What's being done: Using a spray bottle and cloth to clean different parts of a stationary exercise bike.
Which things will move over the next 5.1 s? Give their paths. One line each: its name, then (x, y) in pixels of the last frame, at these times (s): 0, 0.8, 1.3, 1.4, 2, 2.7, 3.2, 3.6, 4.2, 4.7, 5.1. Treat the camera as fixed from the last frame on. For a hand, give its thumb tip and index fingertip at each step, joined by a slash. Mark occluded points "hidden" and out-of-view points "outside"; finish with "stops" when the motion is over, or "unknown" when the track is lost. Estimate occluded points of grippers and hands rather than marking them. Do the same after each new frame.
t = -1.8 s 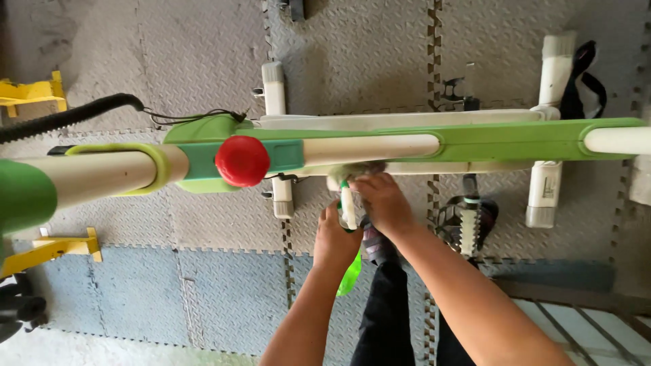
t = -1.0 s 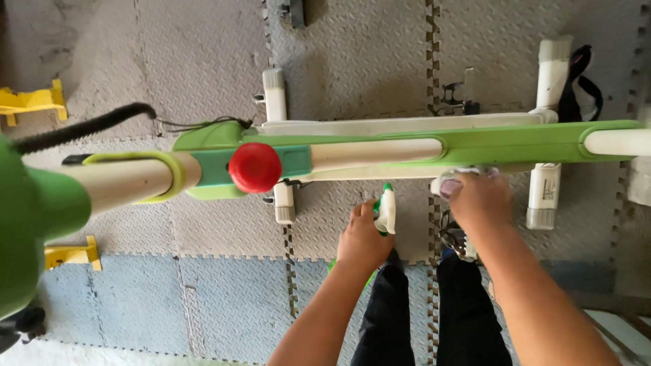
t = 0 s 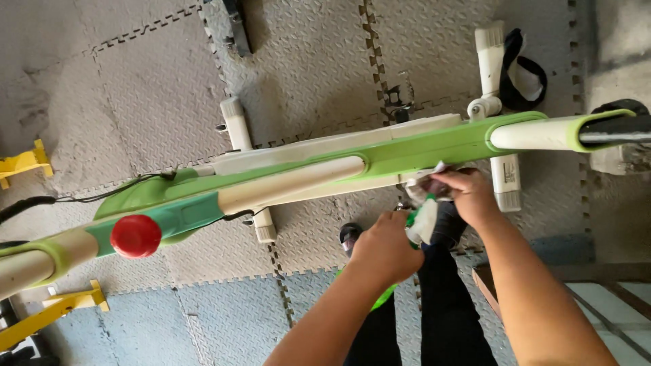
green spray bottle with white nozzle: (405, 254) (487, 234) (489, 227) (489, 229) (489, 237) (500, 229) (501, 225) (473, 217) (454, 212) (498, 203) (538, 210)
off-white cleaning cloth: (427, 185) (494, 153) (504, 155) (503, 157) (487, 172) (517, 163) (568, 149) (508, 153) (532, 92) (522, 151) (607, 120)
left hand: (416, 250)/(405, 213) (513, 212)/(484, 191) (514, 213)/(486, 182) (513, 216)/(482, 184) (508, 222)/(472, 191) (520, 217)/(486, 180) (525, 215)/(489, 173) (496, 199)/(462, 160) (474, 196)/(445, 153) (530, 185)/(494, 137) (577, 192)/(540, 146)
right hand: (450, 190)/(430, 180) (506, 140)/(500, 142) (530, 137)/(522, 131) (528, 136)/(521, 129) (488, 165)/(484, 161) (542, 141)/(536, 132) (606, 105)/(588, 103) (505, 147)/(519, 143) (490, 108)/(498, 92) (506, 167)/(497, 152) outside

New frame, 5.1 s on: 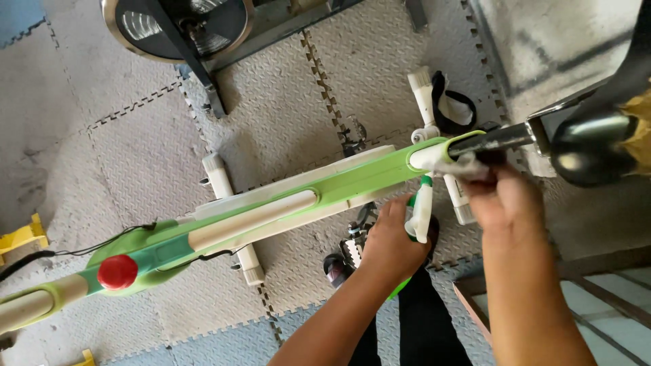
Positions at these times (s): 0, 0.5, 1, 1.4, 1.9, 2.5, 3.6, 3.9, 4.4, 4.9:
green spray bottle with white nozzle: (413, 242) (418, 242) (407, 239) (399, 240) (398, 244) (408, 246) (427, 278) (447, 338) outside outside
off-white cleaning cloth: (465, 167) (452, 172) (462, 185) (432, 132) (466, 130) (425, 143) (462, 190) (483, 237) outside outside
left hand: (432, 226)/(409, 194) (430, 237)/(412, 197) (424, 226)/(398, 189) (411, 226)/(388, 189) (409, 235)/(388, 191) (421, 235)/(403, 189) (447, 271)/(429, 219) (478, 323)/(467, 253) outside outside
right hand: (489, 150)/(487, 139) (484, 149)/(476, 139) (482, 179)/(490, 156) (424, 160)/(421, 146) (428, 154)/(433, 143) (417, 177)/(417, 163) (497, 160)/(493, 152) (520, 223)/(518, 207) outside outside

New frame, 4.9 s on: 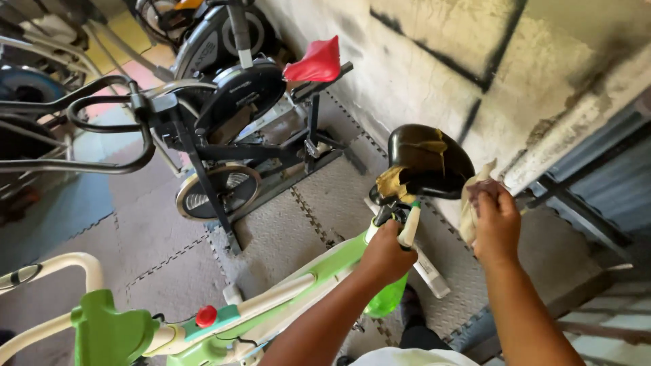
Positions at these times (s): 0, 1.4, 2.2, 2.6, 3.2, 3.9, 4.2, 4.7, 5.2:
green spray bottle with white nozzle: (393, 269) (404, 209) (392, 204) (386, 201) (374, 213) (361, 235) (356, 248) (348, 286) (346, 292)
off-white cleaning cloth: (476, 201) (440, 159) (432, 141) (392, 134) (387, 144) (395, 159) (416, 171) (412, 243) (378, 236)
left hand: (412, 251)/(399, 232) (420, 193)/(411, 170) (408, 182)/(396, 163) (401, 177)/(387, 161) (385, 187)/(368, 171) (376, 210)/(362, 189) (375, 227)/(362, 202) (367, 267)/(360, 241) (363, 271)/(354, 248)
right hand: (483, 194)/(480, 187) (439, 183)/(430, 165) (434, 129)/(429, 136) (372, 146)/(370, 151) (370, 150)/(374, 148) (388, 167)/(384, 161) (411, 189)/(407, 178) (417, 233)/(417, 226) (382, 224)/(381, 215)

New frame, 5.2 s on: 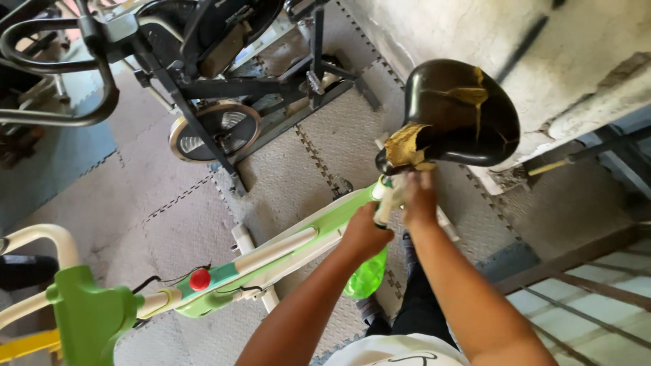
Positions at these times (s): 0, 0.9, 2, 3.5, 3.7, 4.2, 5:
green spray bottle with white nozzle: (369, 254) (366, 260) (349, 259) (324, 317) (328, 309) (355, 277) (392, 213)
off-white cleaning cloth: (405, 188) (410, 202) (417, 188) (362, 241) (360, 243) (450, 192) (469, 122)
left hand: (390, 233)/(380, 205) (384, 241)/(373, 212) (364, 239)/(353, 210) (340, 303)/(335, 272) (343, 296)/(337, 273) (382, 266)/(379, 221) (423, 201)/(426, 165)
right hand: (411, 175)/(410, 164) (425, 198)/(423, 184) (439, 183)/(430, 168) (384, 234)/(371, 215) (381, 236)/(368, 218) (476, 187)/(470, 166) (463, 158)/(454, 135)

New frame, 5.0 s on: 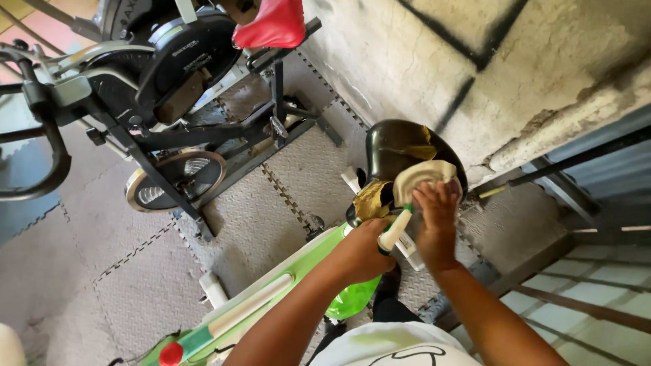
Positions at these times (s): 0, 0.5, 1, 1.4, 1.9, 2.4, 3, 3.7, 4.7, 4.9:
green spray bottle with white nozzle: (364, 277) (341, 293) (322, 271) (340, 236) (345, 212) (332, 175) (329, 172) (325, 154) (305, 150) (305, 141)
off-white cleaning cloth: (425, 181) (446, 177) (473, 221) (438, 179) (428, 164) (435, 142) (396, 133) (398, 115) (404, 111) (391, 116)
left hand: (391, 263)/(391, 225) (372, 284)/(375, 249) (350, 262)/(356, 222) (366, 217)/(369, 189) (375, 196)/(372, 169) (353, 168)/(359, 148) (350, 162)/(359, 144) (343, 149)/(351, 124) (321, 144)/(331, 120) (321, 134)/(330, 109)
right hand: (425, 214)/(414, 194) (437, 204)/(431, 184) (480, 228)/(488, 208) (435, 199)/(434, 181) (437, 185)/(426, 168) (441, 155)/(445, 139) (386, 147)/(383, 133) (373, 124)/(374, 116) (366, 109)/(361, 110) (356, 128)/(356, 134)

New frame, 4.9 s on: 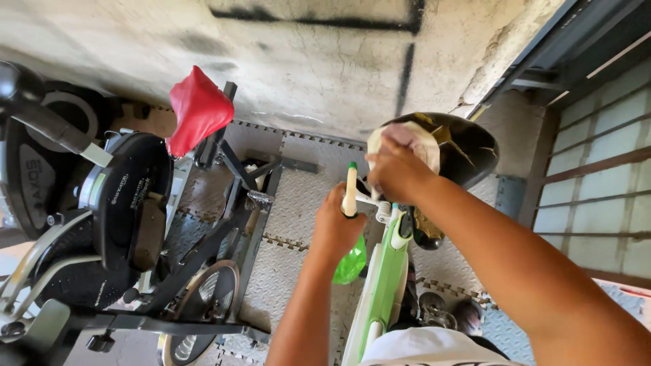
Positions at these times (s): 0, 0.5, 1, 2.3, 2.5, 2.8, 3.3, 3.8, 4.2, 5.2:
green spray bottle with white nozzle: (349, 234) (356, 230) (381, 240) (412, 206) (411, 210) (414, 231) (397, 251) (393, 266) (406, 275) (415, 357)
off-white cleaning cloth: (405, 147) (409, 138) (409, 136) (484, 134) (487, 166) (471, 158) (473, 167) (437, 185) (484, 188) (427, 305)
left hand: (360, 216)/(348, 184) (370, 207)/(361, 184) (396, 216)/(375, 184) (435, 205)/(417, 165) (437, 209)/(420, 169) (429, 227)/(416, 202) (415, 237)/(396, 200) (406, 246)/(391, 213) (422, 258)/(402, 224) (422, 336)/(397, 304)
right hand: (379, 181)/(381, 184) (411, 133)/(409, 130) (382, 182)/(375, 166) (495, 139)/(489, 134) (490, 191)/(483, 168) (476, 156)/(476, 139) (471, 190)/(463, 177) (425, 211)/(416, 202) (486, 209)/(476, 196) (436, 314)/(424, 313)

